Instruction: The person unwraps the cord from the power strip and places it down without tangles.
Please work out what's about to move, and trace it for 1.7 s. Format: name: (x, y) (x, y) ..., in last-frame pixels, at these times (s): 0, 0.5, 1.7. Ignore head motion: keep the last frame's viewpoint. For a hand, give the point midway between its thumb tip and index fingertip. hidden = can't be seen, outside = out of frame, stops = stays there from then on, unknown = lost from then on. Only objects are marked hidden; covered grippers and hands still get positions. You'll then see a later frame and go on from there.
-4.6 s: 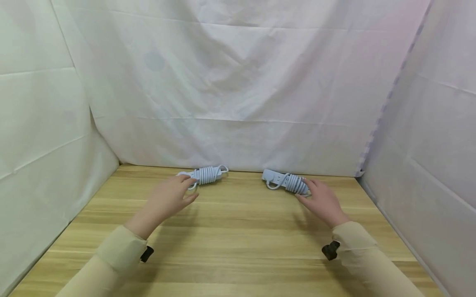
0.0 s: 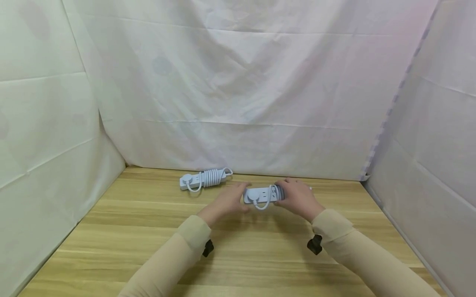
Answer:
white power strip with cord: (273, 194) (272, 196) (262, 201)
right hand: (276, 196) (276, 197) (263, 203)

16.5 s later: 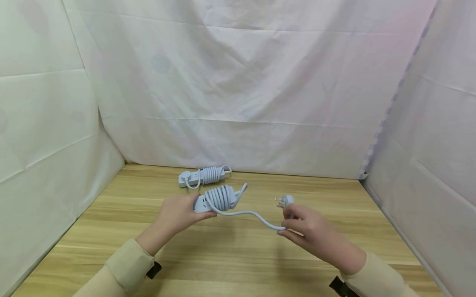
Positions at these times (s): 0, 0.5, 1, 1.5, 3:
white power strip with cord: (212, 200) (211, 206) (214, 213) (219, 219) (218, 201)
left hand: (207, 213) (204, 217) (206, 224) (211, 229) (213, 213)
right hand: (282, 234) (293, 215) (297, 198) (293, 191) (279, 200)

